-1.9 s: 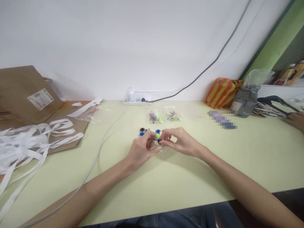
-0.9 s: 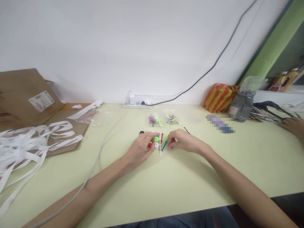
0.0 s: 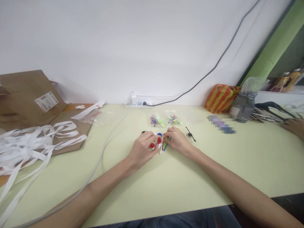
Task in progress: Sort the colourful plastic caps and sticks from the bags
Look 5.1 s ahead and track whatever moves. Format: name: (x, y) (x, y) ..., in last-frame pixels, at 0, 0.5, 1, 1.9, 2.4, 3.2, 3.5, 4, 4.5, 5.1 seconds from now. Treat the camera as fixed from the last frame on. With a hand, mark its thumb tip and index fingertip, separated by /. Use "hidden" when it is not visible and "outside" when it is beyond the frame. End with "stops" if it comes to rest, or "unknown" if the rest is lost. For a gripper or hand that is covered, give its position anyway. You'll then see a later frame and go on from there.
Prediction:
red plastic cap: (159, 140) (159, 138) (159, 138) (160, 139) (160, 140) (159, 141) (161, 141) (161, 141) (180, 138) (196, 134)
red plastic stick: (163, 139) (165, 134) (168, 127) (159, 138) (157, 138) (158, 139) (160, 139) (159, 138) (190, 124) (197, 134)
left hand: (157, 143)/(162, 140) (158, 141)/(158, 142) (159, 142)/(156, 149) (159, 143)/(159, 147) (160, 145)/(158, 148) (159, 144)/(157, 147) (160, 144)/(158, 147) (158, 143)/(158, 144) (154, 142)/(160, 138) (153, 142)/(159, 140)
right hand: (163, 140)/(164, 142) (166, 135)/(165, 138) (173, 127)/(173, 129) (163, 137)/(162, 139) (162, 138)/(160, 138) (162, 143)/(157, 139) (168, 138)/(161, 140) (163, 142)/(162, 143) (195, 126)/(194, 127) (195, 124)/(194, 128)

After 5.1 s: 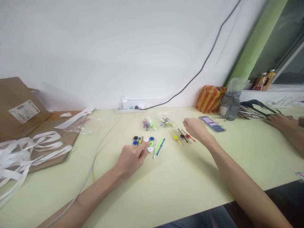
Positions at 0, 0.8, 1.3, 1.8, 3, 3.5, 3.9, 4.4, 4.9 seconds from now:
green plastic cap: (152, 144) (152, 143) (148, 142) (149, 144) (148, 147) (149, 146) (173, 127) (173, 141) (173, 138)
green plastic stick: (159, 146) (159, 146) (159, 146) (159, 145) (142, 146) (145, 145) (170, 124) (174, 143) (172, 136)
left hand: (144, 148)/(150, 146) (142, 143)/(150, 137) (148, 146)/(148, 145) (149, 148)/(143, 154) (150, 149)/(145, 159) (149, 148)/(146, 153) (146, 145)/(151, 140) stops
right hand: (186, 126)/(186, 130) (152, 144)/(151, 145) (156, 141)/(156, 142) (159, 146)/(158, 148) (150, 144)/(147, 144) (150, 145)/(148, 144) (174, 127)/(174, 129) (174, 135)/(174, 137) (150, 144)/(148, 145)

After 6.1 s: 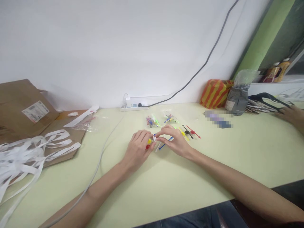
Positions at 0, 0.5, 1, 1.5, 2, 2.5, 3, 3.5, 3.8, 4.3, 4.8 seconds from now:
white plastic cap: (154, 138) (155, 141) (155, 136) (157, 139) (158, 143) (160, 139) (170, 138) (171, 138) hidden hidden hidden
white plastic stick: (158, 147) (156, 146) (157, 136) (157, 140) (154, 146) (160, 140) (170, 142) (175, 142) hidden hidden hidden
left hand: (155, 142)/(154, 139) (152, 141)/(156, 142) (152, 140)/(154, 140) (155, 143)/(156, 143) (156, 148)/(157, 147) (159, 146)/(157, 140) (150, 140)/(157, 130) (149, 141)/(157, 131) (149, 142)/(157, 132) stops
right hand: (157, 138)/(154, 137) (160, 142)/(159, 145) (159, 136)/(158, 138) (158, 138)/(158, 140) (157, 145)/(163, 147) (159, 136)/(163, 139) (172, 134)/(174, 137) (168, 136)/(172, 137) (169, 133)/(170, 135) (165, 136)/(169, 134) (168, 133)/(169, 136)

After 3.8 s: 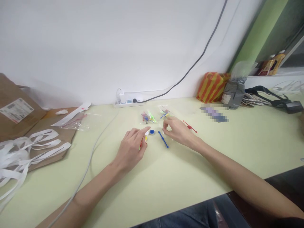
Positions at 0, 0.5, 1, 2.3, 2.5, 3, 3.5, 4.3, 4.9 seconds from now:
blue plastic cap: (152, 132) (152, 132) (152, 132) (150, 135) (150, 136) (146, 136) (150, 138) stops
blue plastic stick: (163, 139) (163, 139) (163, 139) (163, 139) (163, 139) (155, 134) (151, 136) (153, 139) (147, 133)
left hand: (144, 139)/(152, 128) (144, 139)/(152, 130) (144, 139)/(152, 130) (151, 141)/(150, 136) (151, 141)/(148, 139) (148, 139)/(147, 136) (149, 143)/(148, 139) (152, 145)/(151, 143) (150, 143)/(149, 138)
right hand: (164, 129)/(166, 131) (161, 132)/(165, 131) (164, 129)/(165, 132) (150, 133)/(150, 136) (154, 130)/(153, 133) (158, 134)/(160, 137) (151, 135)/(151, 137) (155, 139)/(155, 141) (149, 133)/(149, 135)

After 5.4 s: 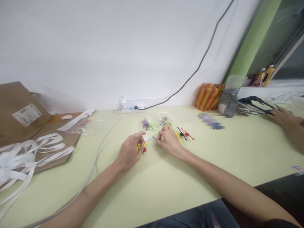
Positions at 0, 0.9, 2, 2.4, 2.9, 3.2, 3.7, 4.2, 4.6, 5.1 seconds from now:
blue plastic cap: (158, 140) (160, 144) hidden hidden (160, 142) (160, 131) (152, 132) (141, 142) (128, 130) hidden
blue plastic stick: (156, 139) (161, 144) hidden hidden (158, 139) (157, 130) (149, 133) (139, 142) (130, 129) hidden
clear plastic bag: (185, 117) (182, 113) (139, 141) (140, 142) (144, 132) (141, 133) (140, 132) (135, 137) (128, 127) (112, 133)
left hand: (143, 141)/(145, 134) (138, 140)/(141, 131) (138, 141)/(147, 132) (139, 148)/(150, 132) (132, 139)/(138, 122) (132, 138)/(137, 122) (134, 137)/(138, 120) (140, 143)/(140, 122) (130, 133)/(119, 114) (123, 136)/(110, 117)
right hand: (157, 138)/(160, 141) (184, 114)/(182, 118) (149, 158)/(135, 149) (149, 158)/(135, 155) (161, 143)/(166, 147) (162, 134)/(165, 138) (160, 133)/(158, 139) (156, 140)/(144, 139) (172, 121)/(164, 119) (163, 147)/(163, 146)

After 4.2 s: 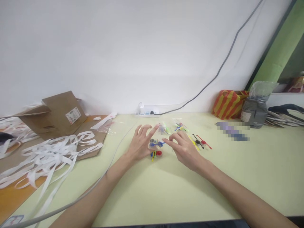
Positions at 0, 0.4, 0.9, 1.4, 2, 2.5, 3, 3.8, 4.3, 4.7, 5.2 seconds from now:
green plastic cap: (187, 144) (187, 144) (187, 144) (187, 144) (187, 144) (187, 144) (187, 144) (182, 146) (183, 134) (147, 121) (134, 134)
green plastic stick: (188, 145) (188, 145) (188, 145) (188, 145) (188, 145) (188, 145) (188, 145) (179, 147) (182, 134) (142, 119) (132, 133)
white plastic cap: (182, 144) (182, 144) (181, 146) (181, 148) (177, 133) hidden hidden hidden hidden hidden hidden
white plastic stick: (182, 144) (182, 144) hidden hidden (176, 133) hidden hidden hidden hidden hidden hidden
blue plastic cap: (160, 144) (149, 133) hidden hidden hidden hidden hidden hidden hidden hidden hidden
blue plastic stick: (158, 144) (150, 132) hidden hidden hidden hidden hidden hidden hidden hidden hidden
clear plastic bag: (156, 139) (150, 130) (137, 133) (136, 133) (140, 134) (142, 135) (137, 133) (138, 131) (137, 133) (140, 132) (134, 131)
left hand: (158, 146)/(159, 126) (150, 136)/(142, 118) (143, 137)/(134, 120) (141, 137)/(133, 120) (146, 138)/(140, 121) (147, 140)/(139, 122) (142, 138)/(134, 122) (142, 138)/(136, 121) (142, 139)/(137, 122) (145, 138)/(136, 120) (141, 133)/(131, 123)
right hand: (174, 144)/(163, 142) (189, 128)/(181, 125) (179, 152)/(179, 151) (183, 151)/(178, 147) (180, 139)/(174, 129) (154, 126)/(151, 127) (186, 140)/(185, 142) (185, 145)/(189, 149) (187, 132)/(188, 136) (149, 116)/(154, 120) (187, 135)/(182, 135)

